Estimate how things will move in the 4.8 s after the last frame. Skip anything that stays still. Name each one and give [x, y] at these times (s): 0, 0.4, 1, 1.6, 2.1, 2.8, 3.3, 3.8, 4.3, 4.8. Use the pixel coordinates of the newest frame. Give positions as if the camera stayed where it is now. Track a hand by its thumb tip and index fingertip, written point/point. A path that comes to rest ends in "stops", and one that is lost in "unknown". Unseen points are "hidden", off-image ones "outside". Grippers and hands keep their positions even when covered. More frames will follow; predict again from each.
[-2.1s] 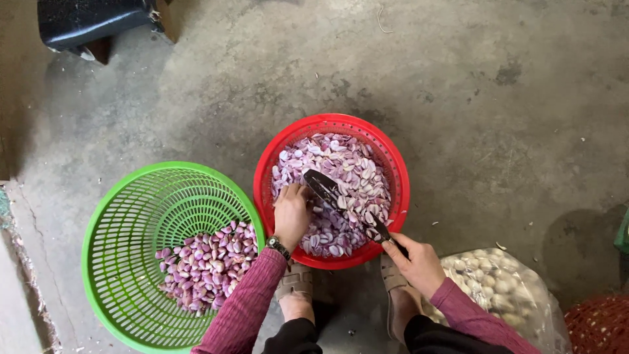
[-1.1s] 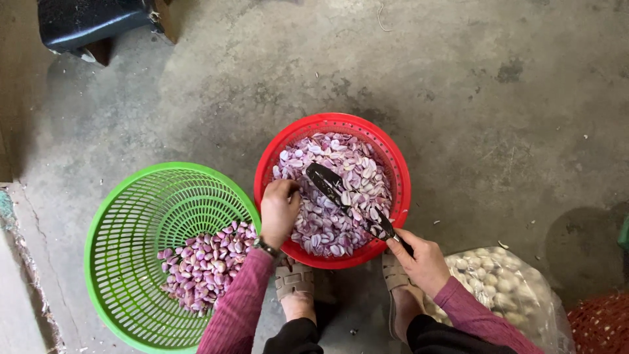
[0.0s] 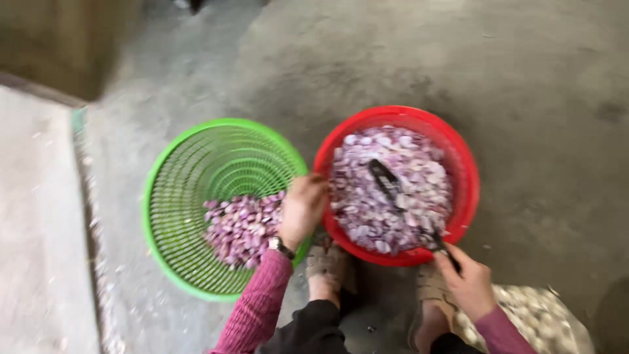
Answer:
black slicer knife: [409, 210] [413, 208] [366, 216] [387, 200] [386, 210] [384, 212] [384, 215] [407, 212] [388, 215] [378, 212]
peeled purple shallot: hidden hidden [327, 200] [374, 211] hidden hidden hidden hidden hidden hidden
peeled purple shallot: hidden hidden hidden hidden hidden hidden hidden hidden [253, 192] [333, 196]
left hand: [316, 194]/[321, 182] [217, 209]/[220, 207] [337, 206]/[335, 194] [365, 213]/[364, 208] [354, 188]/[362, 180] [356, 196]/[354, 184] [352, 202]/[350, 197] [229, 196]/[223, 198] [255, 195]/[251, 188] [338, 201]/[337, 196]
right hand: [440, 257]/[441, 244] [442, 257]/[443, 245] [409, 257]/[410, 237] [421, 246]/[420, 235] [421, 254]/[427, 240] [420, 255]/[427, 237] [419, 257]/[426, 242] [437, 256]/[441, 246] [425, 259]/[426, 246] [415, 258]/[417, 243]

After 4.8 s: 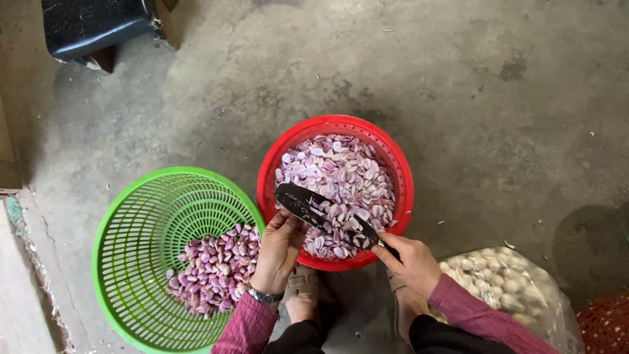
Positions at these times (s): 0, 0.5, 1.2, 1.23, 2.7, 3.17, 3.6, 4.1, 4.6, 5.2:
black slicer knife: [332, 216] [332, 211] [336, 213] [335, 214] [347, 213] [321, 221] [327, 217] [334, 203] [328, 218] [333, 213]
peeled purple shallot: hidden hidden hidden hidden [191, 251] [264, 214] [295, 217] [329, 220] hidden hidden
left hand: [293, 217]/[291, 212] [306, 221]/[309, 215] [301, 209]/[303, 215] [301, 208]/[304, 210] [196, 260]/[195, 254] [274, 220]/[270, 215] [300, 220]/[296, 207] [320, 227]/[322, 220] [301, 214]/[302, 208] [309, 211]/[310, 212]
right hand: [376, 250]/[376, 234] [373, 244]/[376, 229] [376, 245]/[380, 228] [376, 246]/[379, 228] [385, 244]/[382, 240] [365, 253]/[363, 236] [371, 250]/[374, 233] [373, 239]/[375, 226] [370, 246]/[373, 235] [373, 240]/[376, 230]

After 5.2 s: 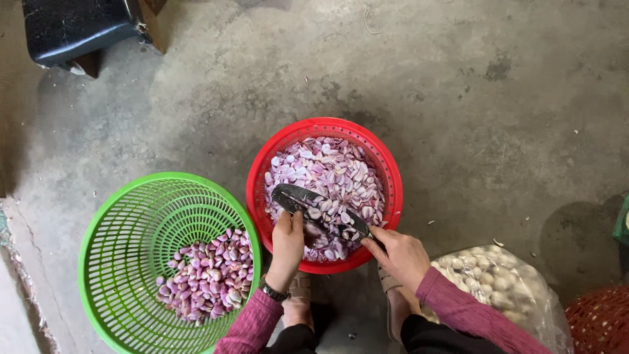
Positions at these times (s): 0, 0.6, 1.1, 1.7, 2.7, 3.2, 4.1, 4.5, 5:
black slicer knife: [325, 213] [333, 219] [330, 237] [334, 221] [322, 219] stops
left hand: [301, 212]/[303, 213] [318, 209]/[331, 198] [330, 203]/[323, 193] [300, 205]/[294, 190] [284, 211]/[282, 198] [286, 208]/[276, 196] [293, 214]/[292, 205] [294, 212]/[302, 206] [290, 213]/[280, 201]
right hand: [365, 239]/[368, 230] [367, 243]/[370, 232] [362, 257]/[368, 240] [370, 249]/[372, 237] stops

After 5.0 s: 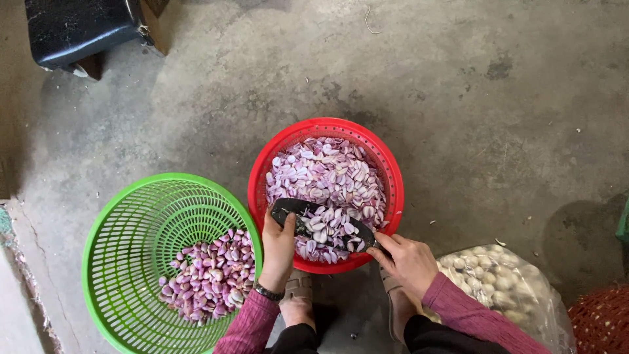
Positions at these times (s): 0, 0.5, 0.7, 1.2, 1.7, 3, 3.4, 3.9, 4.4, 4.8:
black slicer knife: [326, 224] [346, 213] [347, 210] [320, 225] [317, 226] [323, 221] [326, 218] [340, 211] [314, 220] [314, 224]
left hand: [292, 214]/[281, 201] [248, 225]/[256, 219] [195, 243]/[194, 234] [244, 229]/[242, 220] [282, 221]/[280, 213] [286, 214]/[284, 207] [294, 216]/[286, 211] [200, 238]/[194, 239] [252, 229]/[245, 220] [290, 225]/[283, 215]
right hand: [370, 251]/[375, 233] [384, 244]/[384, 237] [386, 244]/[386, 234] [365, 253]/[365, 237] [363, 253]/[367, 235] [365, 245]/[369, 234] [370, 248]/[372, 230] [377, 242]/[381, 232] [360, 250]/[360, 234] [358, 252]/[361, 232]

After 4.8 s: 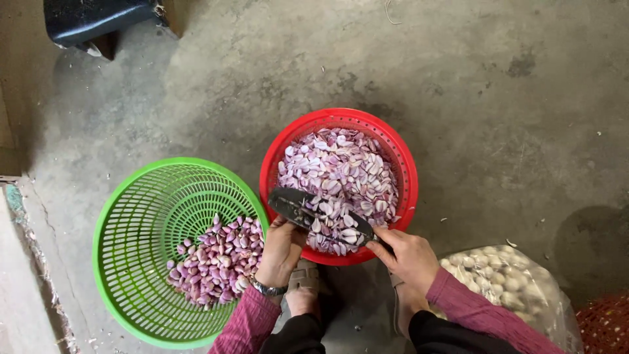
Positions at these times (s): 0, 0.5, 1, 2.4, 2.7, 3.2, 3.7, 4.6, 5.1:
black slicer knife: [325, 216] [330, 215] [331, 217] [339, 210] [338, 210] [337, 213] [355, 200] [339, 216] [315, 229]
peeled purple shallot: hidden hidden hidden hidden hidden hidden hidden [211, 217] [249, 218]
left hand: [301, 217]/[294, 206] [296, 209]/[299, 197] [299, 208]/[298, 201] [307, 207]/[304, 197] [289, 200]/[302, 190] [302, 202]/[297, 210] [210, 207]/[208, 204] [215, 219]/[214, 213] [280, 226]/[279, 217]
right hand: [370, 247]/[373, 227] [372, 244]/[378, 226] [373, 244]/[378, 226] [381, 244]/[386, 227] [381, 244]/[387, 228] [382, 244]/[388, 226] [395, 239]/[398, 225] [384, 248]/[386, 231] [366, 255]/[365, 235]

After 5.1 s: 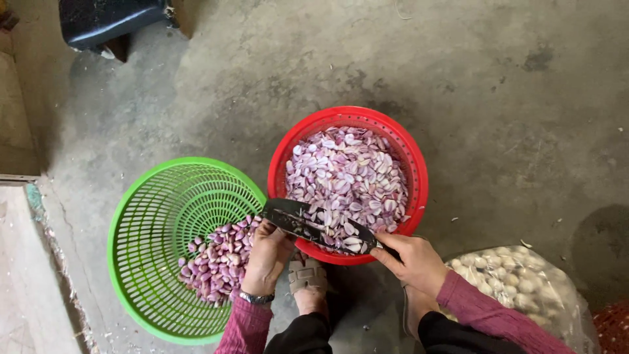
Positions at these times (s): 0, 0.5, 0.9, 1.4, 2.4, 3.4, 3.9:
black slicer knife: [323, 227] [334, 218] [335, 221] [336, 222] [348, 209] [335, 214] [338, 208]
peeled purple shallot: [258, 216] [310, 217] hidden hidden hidden hidden hidden
left hand: [288, 224]/[288, 216] [275, 211]/[294, 203] [294, 211]/[296, 201] [296, 213]/[295, 200] [227, 224]/[224, 218] [308, 218]/[309, 208] [293, 201]/[304, 191]
right hand: [374, 254]/[374, 234] [380, 248]/[384, 228] [379, 249]/[384, 229] [380, 249]/[384, 228] [389, 241]/[390, 234] [379, 243]/[380, 226] [381, 239]/[385, 223]

